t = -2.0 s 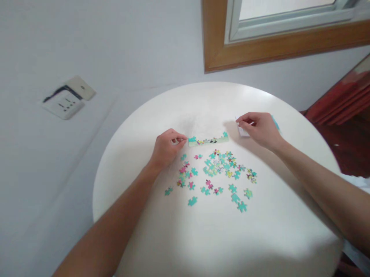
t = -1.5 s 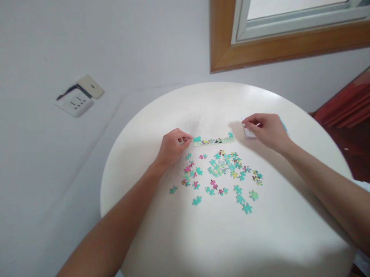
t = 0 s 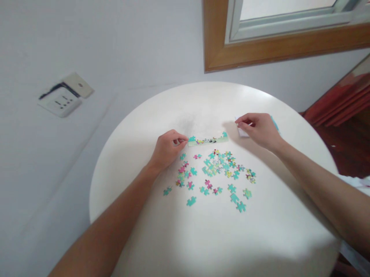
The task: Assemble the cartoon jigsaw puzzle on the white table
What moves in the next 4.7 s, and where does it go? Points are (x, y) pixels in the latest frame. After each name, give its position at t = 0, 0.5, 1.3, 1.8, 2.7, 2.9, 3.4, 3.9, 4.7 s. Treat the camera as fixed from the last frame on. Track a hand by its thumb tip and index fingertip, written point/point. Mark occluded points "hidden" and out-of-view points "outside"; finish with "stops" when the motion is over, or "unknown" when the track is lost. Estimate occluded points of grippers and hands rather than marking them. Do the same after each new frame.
right hand: (239, 123)/(235, 125) (239, 124)/(235, 125) (235, 156)/(231, 160) (243, 137)/(233, 140) (238, 134)/(234, 136) (238, 135)/(234, 137) (234, 141)/(232, 143) (231, 150)/(229, 151) (228, 148)/(227, 150)

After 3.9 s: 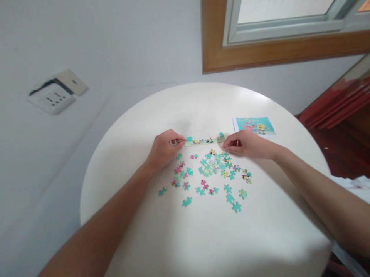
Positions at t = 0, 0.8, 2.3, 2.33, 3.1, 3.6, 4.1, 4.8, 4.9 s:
right hand: (227, 150)/(225, 152) (224, 148)/(223, 151) (238, 123)/(232, 122) (237, 123)/(231, 123) (237, 123)/(231, 123) (234, 128)/(227, 128) (232, 135)/(225, 139) (233, 134)/(226, 135) (233, 133)/(227, 133)

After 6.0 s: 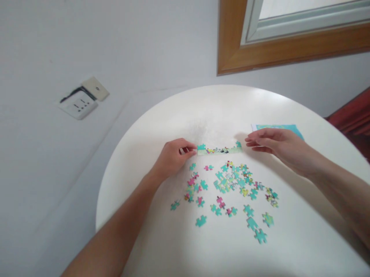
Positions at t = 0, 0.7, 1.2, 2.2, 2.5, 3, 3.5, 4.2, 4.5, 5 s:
pink and teal puzzle piece: (191, 182) (194, 180) (195, 179) (203, 148) (206, 145) stops
left hand: (196, 152)/(197, 150) (193, 181)/(196, 181) (194, 181)/(194, 181) (198, 150)/(201, 150) (197, 155)/(207, 154) (196, 155)/(208, 154) (196, 155)/(208, 153) (193, 149)/(206, 143) (193, 148)/(203, 147) (197, 150)/(204, 150)
right hand: (253, 138)/(251, 141) (255, 138)/(252, 141) (255, 138)/(252, 140) (205, 148)/(206, 148) (208, 143)/(207, 146) (210, 145)/(208, 149) (214, 136)/(211, 138) (239, 108)/(232, 109) (248, 127)/(241, 128) (250, 136)/(243, 138)

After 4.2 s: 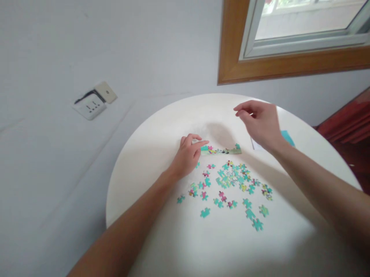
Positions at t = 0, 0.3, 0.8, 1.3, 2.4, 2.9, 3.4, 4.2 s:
left hand: (198, 149)/(209, 144) (197, 148)/(207, 147) (201, 150)/(207, 151) (202, 151)/(208, 151) (197, 149)/(202, 149) (202, 155)/(206, 155) (202, 160)/(205, 161) (219, 193)/(223, 192)
right hand: (239, 114)/(233, 115) (246, 130)/(241, 131) (248, 138)/(242, 139) (247, 142)/(242, 144) (245, 144)/(241, 147) (244, 144)/(241, 147) (244, 144)/(240, 147) (242, 146)/(238, 148)

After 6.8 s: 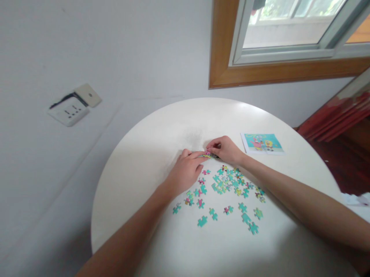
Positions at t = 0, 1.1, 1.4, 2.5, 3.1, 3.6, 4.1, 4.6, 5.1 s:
left hand: (202, 165)/(211, 159) (202, 164)/(211, 158) (202, 164)/(210, 158) (200, 161)/(208, 156) (197, 159)/(197, 152) (198, 159)/(198, 151) (195, 156)/(198, 152) stops
right hand: (209, 150)/(207, 153) (208, 151)/(208, 152) (211, 148)/(210, 150) (210, 150)/(208, 152) (215, 142)/(212, 144) (240, 134)/(235, 136) (225, 160)/(221, 161) (211, 172)/(211, 175) (213, 175)/(209, 178)

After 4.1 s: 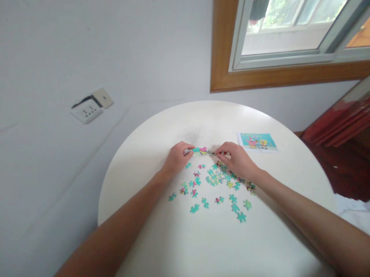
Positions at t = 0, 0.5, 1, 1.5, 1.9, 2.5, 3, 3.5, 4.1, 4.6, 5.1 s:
pink and pale blue puzzle piece: (202, 166) (202, 168) (201, 169) (209, 147) (209, 149) (209, 148) (211, 141) (200, 166) stops
pink, yellow and green puzzle piece: (183, 190) (183, 190) (183, 190) (183, 190) (183, 190) (183, 190) (183, 190) (183, 190) (183, 191) (186, 179) (208, 148)
left hand: (192, 152)/(195, 149) (192, 151)/(197, 150) (192, 151)/(197, 150) (199, 156)/(208, 152) (199, 158)/(208, 155) (199, 158)/(208, 154) (198, 157)/(208, 153) (186, 147)/(193, 145) (187, 148)/(193, 146) (188, 148)/(194, 147) (200, 157)/(208, 155)
right hand: (218, 155)/(214, 156) (206, 167)/(205, 169) (207, 169)/(203, 171) (212, 144)/(211, 147) (211, 148)/(209, 151) (211, 148)/(209, 151) (211, 140)/(211, 143) (203, 164)/(201, 167) (183, 195)/(183, 193) (190, 175)/(191, 178) (210, 147)/(209, 149)

